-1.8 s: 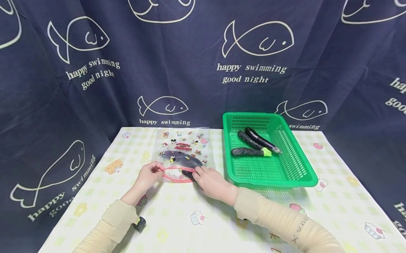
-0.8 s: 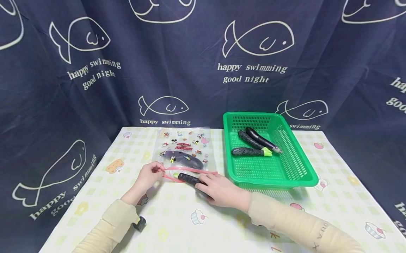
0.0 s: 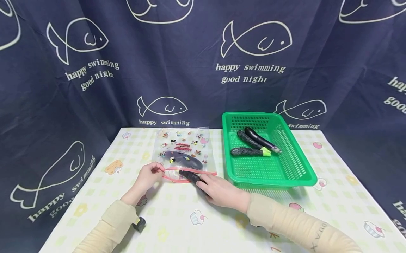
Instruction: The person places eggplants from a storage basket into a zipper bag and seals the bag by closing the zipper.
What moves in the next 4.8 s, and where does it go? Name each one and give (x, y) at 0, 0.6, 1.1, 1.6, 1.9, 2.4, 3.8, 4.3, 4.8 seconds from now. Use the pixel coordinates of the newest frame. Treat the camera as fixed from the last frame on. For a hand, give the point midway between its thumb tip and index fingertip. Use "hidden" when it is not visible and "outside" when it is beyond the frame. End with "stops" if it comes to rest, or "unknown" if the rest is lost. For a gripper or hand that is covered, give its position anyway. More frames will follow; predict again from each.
slim dark eggplant with green stem: (195, 180) (193, 176) (191, 174) (191, 175) (191, 177) (192, 177) (186, 166) stops
right hand: (205, 191) (202, 187) (199, 186) (200, 188) (200, 190) (200, 189) (197, 179) stops

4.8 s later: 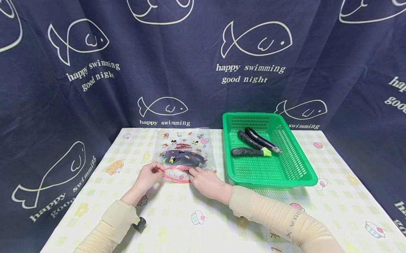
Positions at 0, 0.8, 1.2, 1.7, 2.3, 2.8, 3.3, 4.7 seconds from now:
right hand: (196, 179) (204, 183) (206, 180) (216, 166) (230, 147) (238, 141) (245, 141) (252, 152)

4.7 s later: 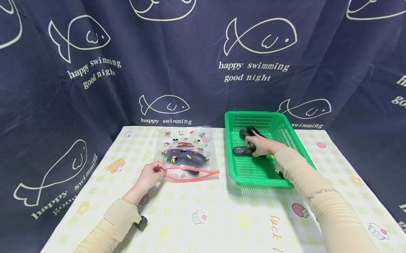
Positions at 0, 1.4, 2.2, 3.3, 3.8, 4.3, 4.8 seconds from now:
wrinkled dark eggplant with green stem: (251, 151) (252, 151) (252, 147) (250, 137) (243, 138) (235, 142) (230, 147)
right hand: (254, 151) (253, 152) (255, 148) (255, 137) (249, 139) (240, 142) (235, 148)

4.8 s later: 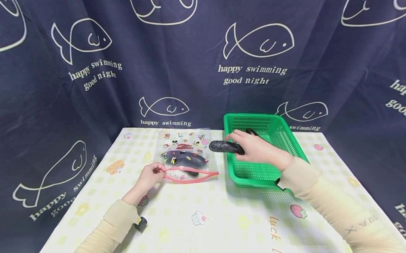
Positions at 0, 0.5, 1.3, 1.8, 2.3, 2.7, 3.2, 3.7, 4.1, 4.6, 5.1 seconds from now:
wrinkled dark eggplant with green stem: (230, 148) (219, 154) (205, 163) (199, 168) (195, 175) (195, 181) (195, 183) (194, 181) stops
right hand: (234, 149) (226, 155) (211, 163) (207, 169) (202, 177) (201, 183) (200, 184) (199, 183) (198, 181) (197, 181) (199, 185)

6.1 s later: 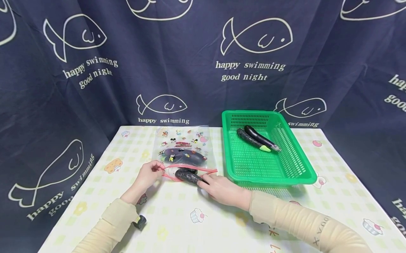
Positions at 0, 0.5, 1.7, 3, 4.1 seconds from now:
wrinkled dark eggplant with green stem: (192, 178) (192, 178) (187, 174) (182, 171) (181, 172)
right hand: (206, 188) (206, 187) (198, 184) (192, 180) (197, 183)

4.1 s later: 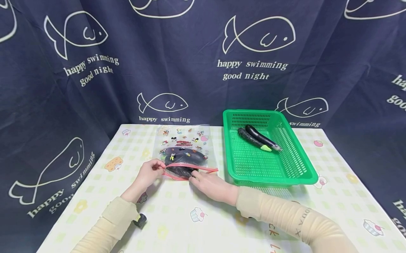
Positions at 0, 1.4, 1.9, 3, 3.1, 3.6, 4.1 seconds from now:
wrinkled dark eggplant with green stem: (182, 171) (179, 167) stops
right hand: (198, 182) (190, 178) (188, 176) (192, 179) (193, 180) (196, 181) (202, 179)

